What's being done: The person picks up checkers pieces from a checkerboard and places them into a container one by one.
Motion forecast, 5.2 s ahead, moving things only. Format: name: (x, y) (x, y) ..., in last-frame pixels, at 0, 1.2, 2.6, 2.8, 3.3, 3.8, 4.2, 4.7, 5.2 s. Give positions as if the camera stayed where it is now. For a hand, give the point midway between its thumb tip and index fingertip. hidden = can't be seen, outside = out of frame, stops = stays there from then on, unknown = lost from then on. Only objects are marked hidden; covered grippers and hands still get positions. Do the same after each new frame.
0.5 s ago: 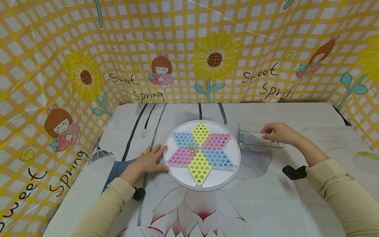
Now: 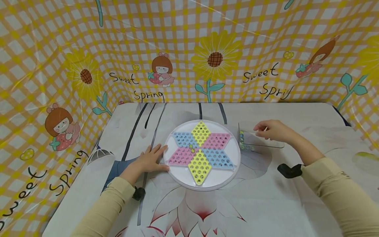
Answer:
right hand: (264, 132) (226, 135) (206, 142) (204, 144) (202, 148) (202, 151) (202, 152) (203, 154) (203, 150)

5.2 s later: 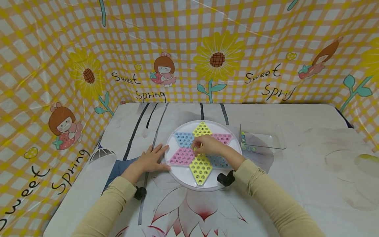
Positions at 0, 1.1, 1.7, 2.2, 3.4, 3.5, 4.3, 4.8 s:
yellow glass marble: (195, 148) (206, 137) (221, 130) (236, 128) (265, 130) (266, 131) (252, 143) (252, 143)
right hand: (204, 151) (216, 138) (229, 132) (244, 129) (270, 131) (270, 131) (276, 135) (275, 131)

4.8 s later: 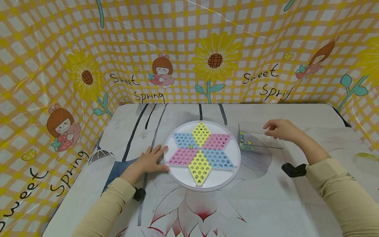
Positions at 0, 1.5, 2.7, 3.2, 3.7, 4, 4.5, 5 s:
right hand: (273, 131) (236, 124) (207, 134) (202, 140) (199, 145) (199, 147) stops

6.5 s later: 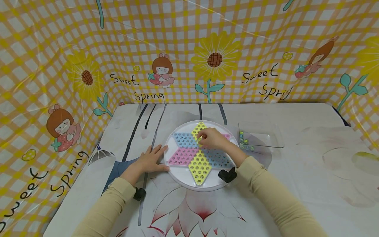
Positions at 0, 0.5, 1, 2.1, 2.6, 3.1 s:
yellow-green glass marble: (200, 140) (208, 136) (219, 133) (251, 128) (262, 130) (258, 143)
right hand: (209, 140) (218, 137) (228, 134) (259, 129) (268, 131) (271, 133)

